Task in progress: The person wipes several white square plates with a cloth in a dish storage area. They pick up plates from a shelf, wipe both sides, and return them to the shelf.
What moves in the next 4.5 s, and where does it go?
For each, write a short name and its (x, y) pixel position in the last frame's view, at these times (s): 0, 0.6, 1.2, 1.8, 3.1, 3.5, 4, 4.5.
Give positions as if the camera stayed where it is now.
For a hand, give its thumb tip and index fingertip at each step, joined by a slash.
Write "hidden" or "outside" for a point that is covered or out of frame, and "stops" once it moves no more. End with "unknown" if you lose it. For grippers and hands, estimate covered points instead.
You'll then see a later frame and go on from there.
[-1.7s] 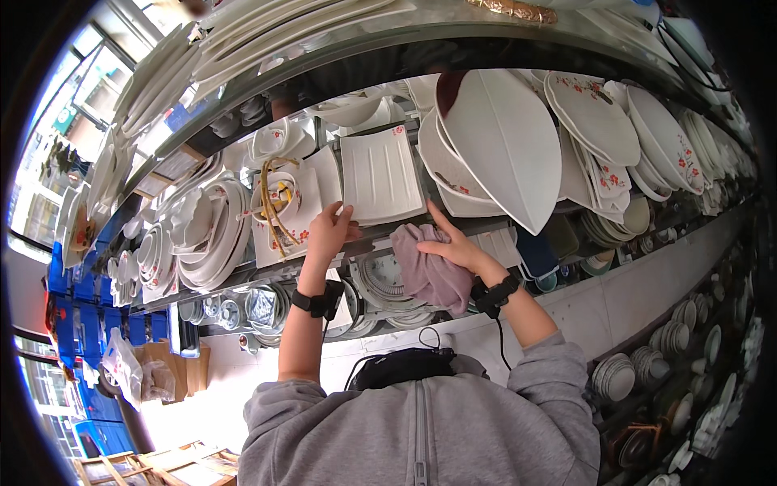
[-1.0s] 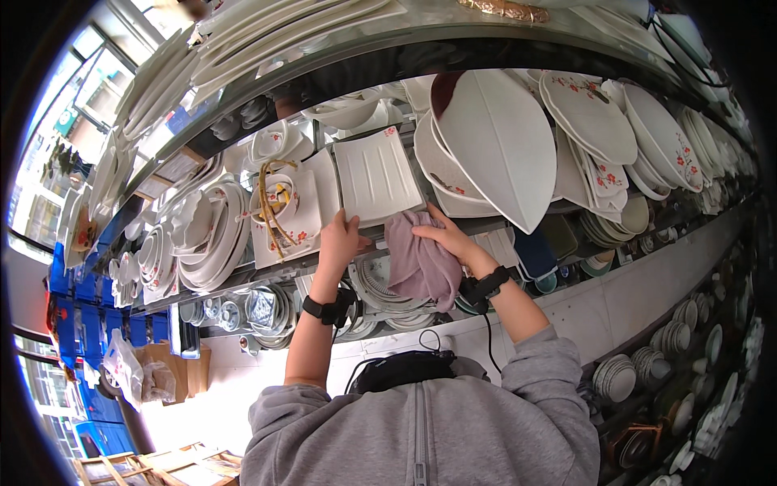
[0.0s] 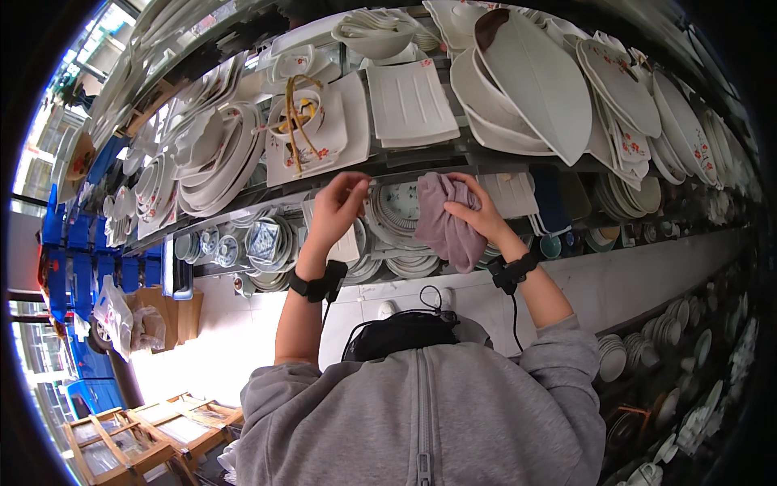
pink cloth: (447, 221) (372, 283) (360, 269) (351, 266) (471, 327) (464, 344) (468, 360) (468, 372)
white ridged rectangular plate with red mark: (344, 241) (344, 241) (342, 238) (338, 237) (446, 290) (468, 306) (477, 299) (472, 305)
left hand: (364, 184)/(367, 180) (315, 267)/(309, 261) (327, 245)/(322, 247) (324, 245)/(319, 240) (407, 295)/(417, 285) (432, 306)/(444, 303) (434, 324)/(450, 305) (442, 277)/(449, 273)
right hand: (447, 208)/(447, 180) (359, 267)/(374, 236) (349, 246)/(353, 243) (349, 239)/(348, 242) (510, 292)/(479, 291) (499, 313)/(483, 309) (508, 326)/(504, 305) (507, 338)/(502, 311)

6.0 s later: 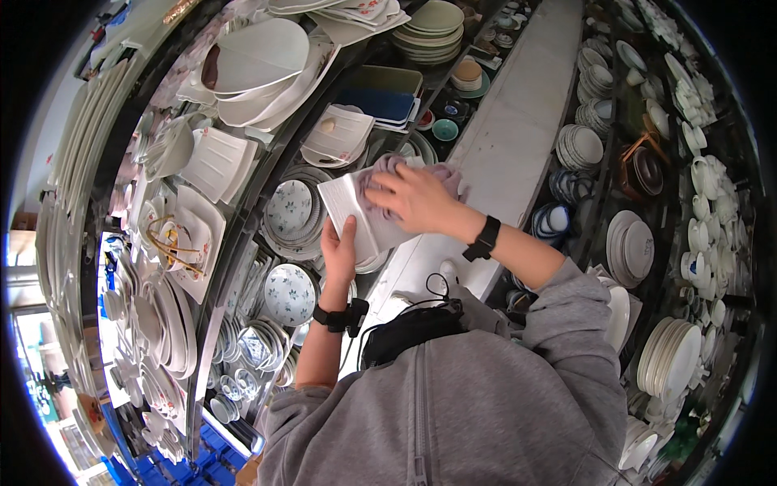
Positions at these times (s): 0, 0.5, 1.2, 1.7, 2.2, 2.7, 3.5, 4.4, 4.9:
pink cloth: (407, 179) (453, 200) (450, 235) (387, 164) (397, 168) (415, 208) (412, 191) (437, 243) (444, 249)
white ridged rectangular plate with red mark: (370, 213) (366, 202) (363, 205) (385, 220) (380, 221) (364, 203) (374, 204) (399, 214) (404, 199)
left hand: (350, 218)/(348, 207) (339, 217)/(334, 207) (334, 219)/(332, 210) (366, 228)/(362, 215) (364, 225)/(362, 219) (344, 209)/(343, 200) (359, 216)/(355, 213) (389, 250)/(391, 238) (377, 250)/(376, 217)
right hand: (394, 209)/(371, 195) (464, 211)/(446, 188) (451, 250)/(433, 233) (375, 191)/(353, 189) (389, 197)/(365, 192) (393, 233)/(374, 222) (421, 208)/(394, 191) (421, 181)/(404, 197) (432, 193)/(415, 193)

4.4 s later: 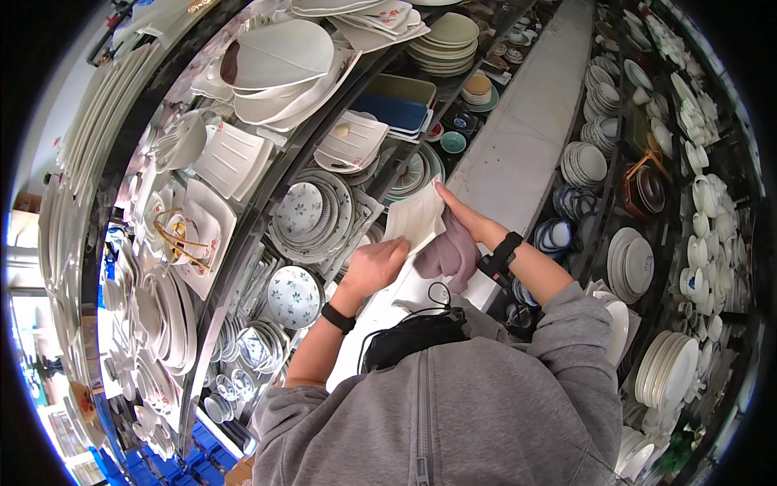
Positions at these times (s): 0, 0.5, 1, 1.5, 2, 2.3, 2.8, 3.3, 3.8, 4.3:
pink cloth: (448, 252) (454, 258) (442, 246) (429, 251) (430, 253) (434, 250) (480, 222) (422, 181) (442, 181) (500, 186)
white ridged rectangular plate with red mark: (413, 221) (419, 206) (415, 176) (408, 184) (402, 192) (399, 193) (384, 210) (400, 230) (404, 229) (411, 224)
left hand: (402, 256)/(405, 244) (390, 254)/(393, 222) (321, 224)/(352, 198) (347, 214)/(379, 195) (350, 218)/(377, 203) (346, 210)/(369, 199) (352, 220)/(356, 211) (373, 227)/(378, 218) (372, 230)/(375, 223) (379, 225)/(384, 221)
right hand: (436, 190)/(418, 205) (446, 202)/(428, 202) (453, 183)/(435, 173) (443, 192)/(431, 178) (434, 204)/(428, 188) (424, 213)/(422, 194) (475, 222)/(467, 192) (409, 203)/(392, 200) (444, 199)/(428, 187) (489, 190)/(480, 174)

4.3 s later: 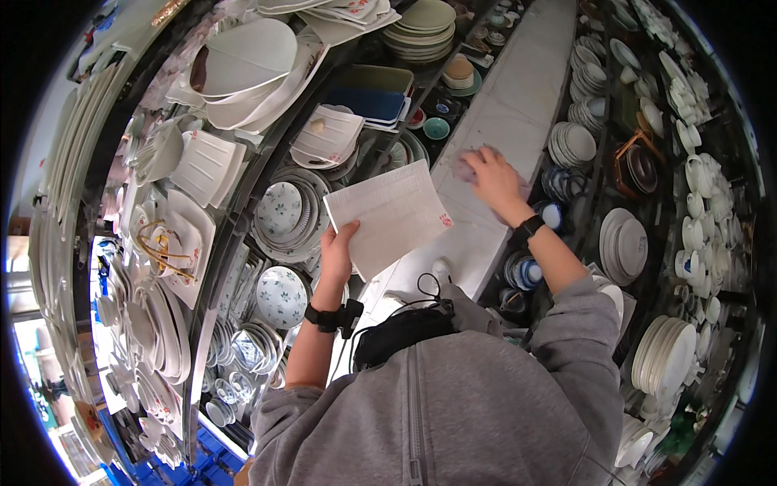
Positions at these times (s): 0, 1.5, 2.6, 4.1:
pink cloth: (478, 173) (442, 197) (420, 220) (406, 198)
white ridged rectangular plate with red mark: (387, 219) (373, 204) (370, 200) (371, 208)
left hand: (354, 223)/(360, 218) (341, 214)/(343, 208) (340, 217)/(343, 209) (343, 228)/(346, 219)
right hand: (467, 178)/(456, 162) (443, 207)/(425, 195) (414, 234)/(394, 227) (412, 214)/(389, 198)

